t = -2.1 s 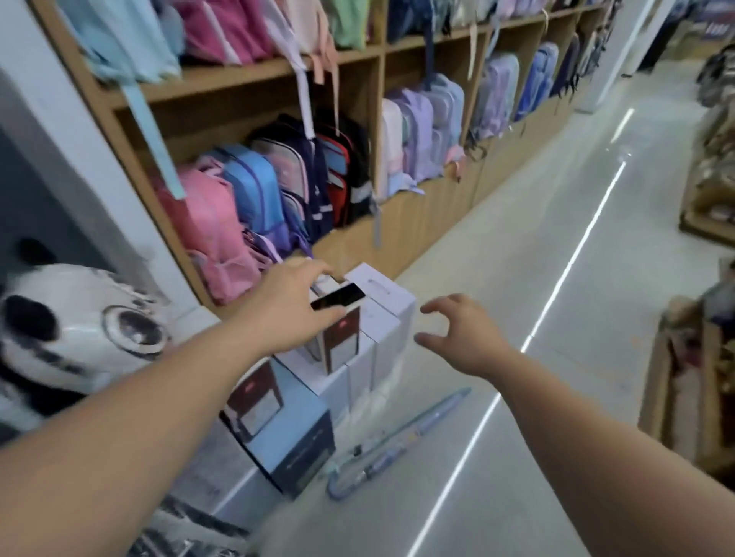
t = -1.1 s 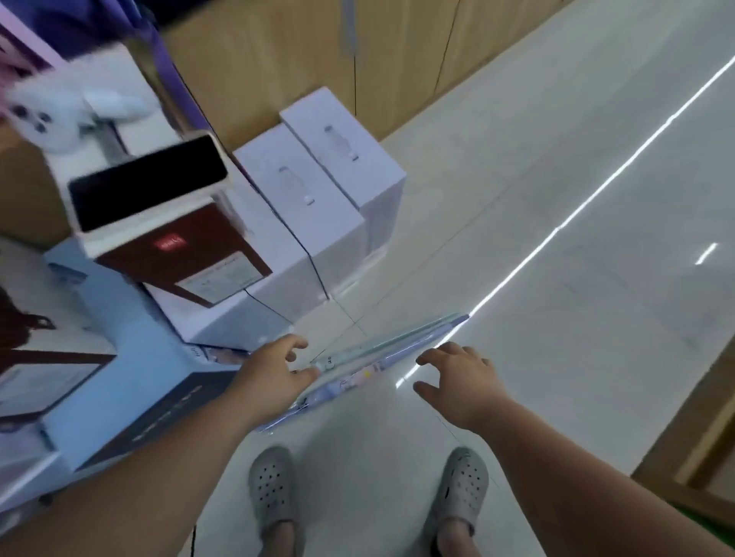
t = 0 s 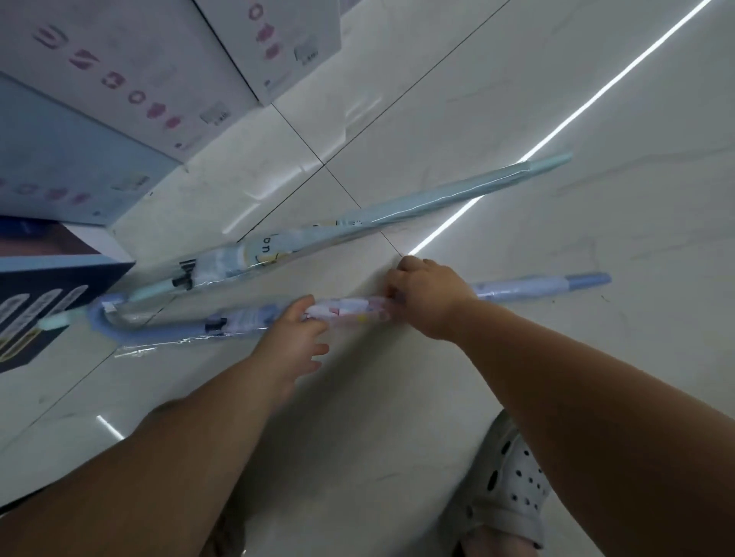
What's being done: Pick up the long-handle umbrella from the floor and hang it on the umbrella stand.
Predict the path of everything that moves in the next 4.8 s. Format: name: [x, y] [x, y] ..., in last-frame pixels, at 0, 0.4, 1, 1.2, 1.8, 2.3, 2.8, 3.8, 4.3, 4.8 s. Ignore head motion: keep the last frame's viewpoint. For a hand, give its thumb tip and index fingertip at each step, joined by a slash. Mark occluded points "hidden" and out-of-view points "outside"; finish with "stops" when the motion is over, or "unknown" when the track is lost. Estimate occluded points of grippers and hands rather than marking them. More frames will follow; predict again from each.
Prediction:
lavender-blue long-handle umbrella: [370, 308] [399, 337] [519, 458] [489, 452] [386, 403] [431, 377] [384, 357] outside hidden hidden
left hand: [326, 323]/[317, 298] [346, 352]/[336, 321] [519, 524]/[486, 481] [472, 511]/[432, 448] [335, 399]/[335, 376] [402, 407]/[385, 399] [353, 380]/[333, 355] unknown
right hand: [377, 303]/[388, 286] [414, 343]/[408, 328] outside/[655, 507] [624, 528]/[572, 478] [423, 418]/[409, 404] [439, 402]/[434, 359] [401, 369]/[390, 342] unknown

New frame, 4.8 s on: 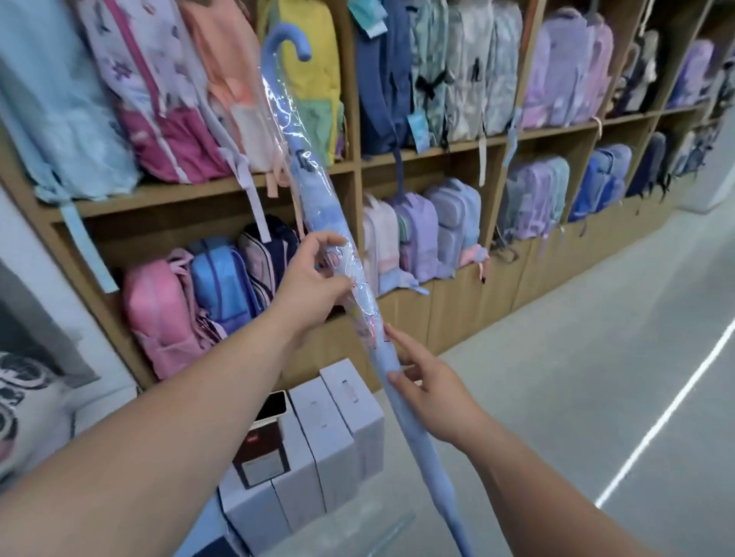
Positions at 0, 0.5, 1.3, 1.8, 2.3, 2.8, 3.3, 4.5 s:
lavender-blue long-handle umbrella: [370, 327] [286, 262] outside outside outside hidden hidden outside
left hand: [349, 285]/[349, 249] [267, 214]/[244, 137] outside outside outside outside outside outside
right hand: [394, 371]/[384, 326] [315, 342]/[308, 281] outside outside outside outside outside outside

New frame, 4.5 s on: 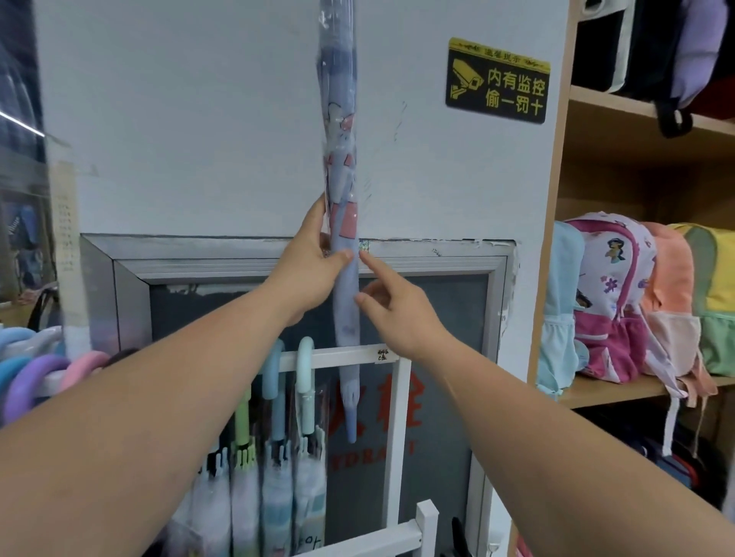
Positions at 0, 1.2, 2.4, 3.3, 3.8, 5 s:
lavender-blue long-handle umbrella: [343, 218] [331, 337] [334, 436] [339, 511] [326, 518] hidden
left hand: [349, 252]/[337, 195] [330, 278]/[322, 228] [338, 331]/[333, 305] [321, 388]/[313, 332] [306, 389]/[299, 332] outside
right hand: [359, 292]/[360, 246] [341, 256]/[348, 222] [331, 211]/[331, 180] [334, 353]/[330, 309] [330, 384]/[318, 337] outside

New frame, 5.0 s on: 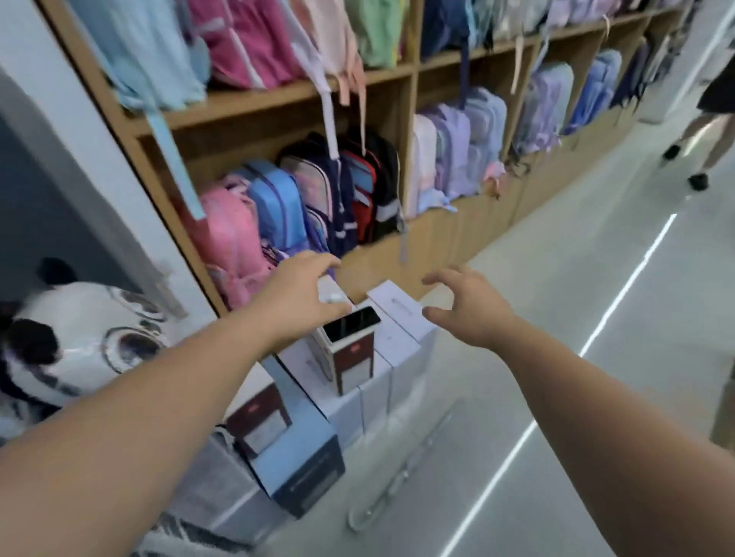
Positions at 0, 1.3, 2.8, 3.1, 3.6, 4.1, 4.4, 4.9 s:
mint-green long-handle umbrella: [404, 471] [404, 471] [480, 479] [503, 467] [504, 369] [404, 329] [325, 289] [213, 205]
left hand: [350, 311]/[339, 268] [402, 467]/[393, 453] [448, 449]/[443, 442] [480, 416]/[474, 403] [523, 324]/[513, 305] [440, 287]/[426, 260] [327, 264]/[323, 223] [140, 136]/[118, 70]
right hand: [424, 312]/[424, 285] [432, 451]/[428, 439] [492, 449]/[498, 448] [528, 434]/[538, 434] [560, 352]/[570, 355] [474, 330]/[459, 311] [394, 358]/[383, 326] [231, 309]/[213, 230]

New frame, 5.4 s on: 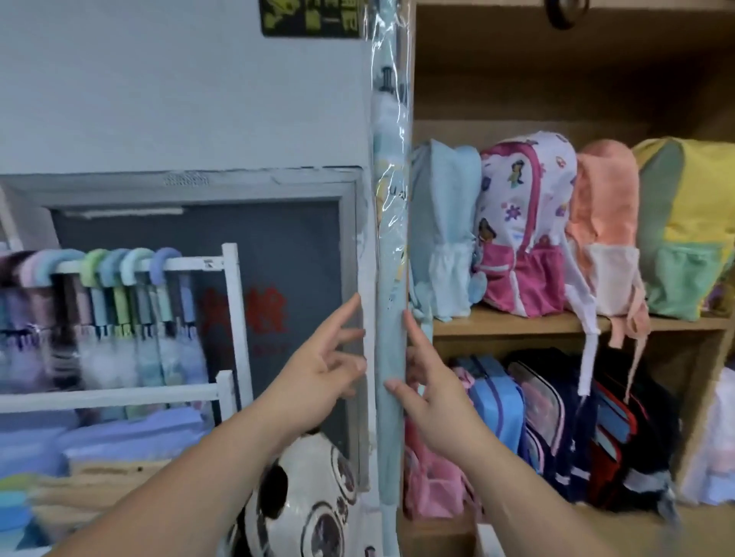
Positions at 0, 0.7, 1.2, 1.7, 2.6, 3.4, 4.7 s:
mint-green long-handle umbrella: [392, 253] [225, 109] outside outside [189, 151] [184, 192] [180, 315]
left hand: [366, 356]/[361, 291] [242, 263]/[227, 188] [186, 168]/[161, 86] [176, 158]/[156, 88] [187, 171]/[177, 130] [195, 220]/[177, 165] [156, 155]/[166, 138]
right hand: [388, 376]/[405, 311] [238, 223]/[237, 155] [179, 133]/[165, 46] [178, 132]/[161, 53] [199, 245]/[196, 184] [165, 154]/[181, 109] [210, 248]/[208, 234]

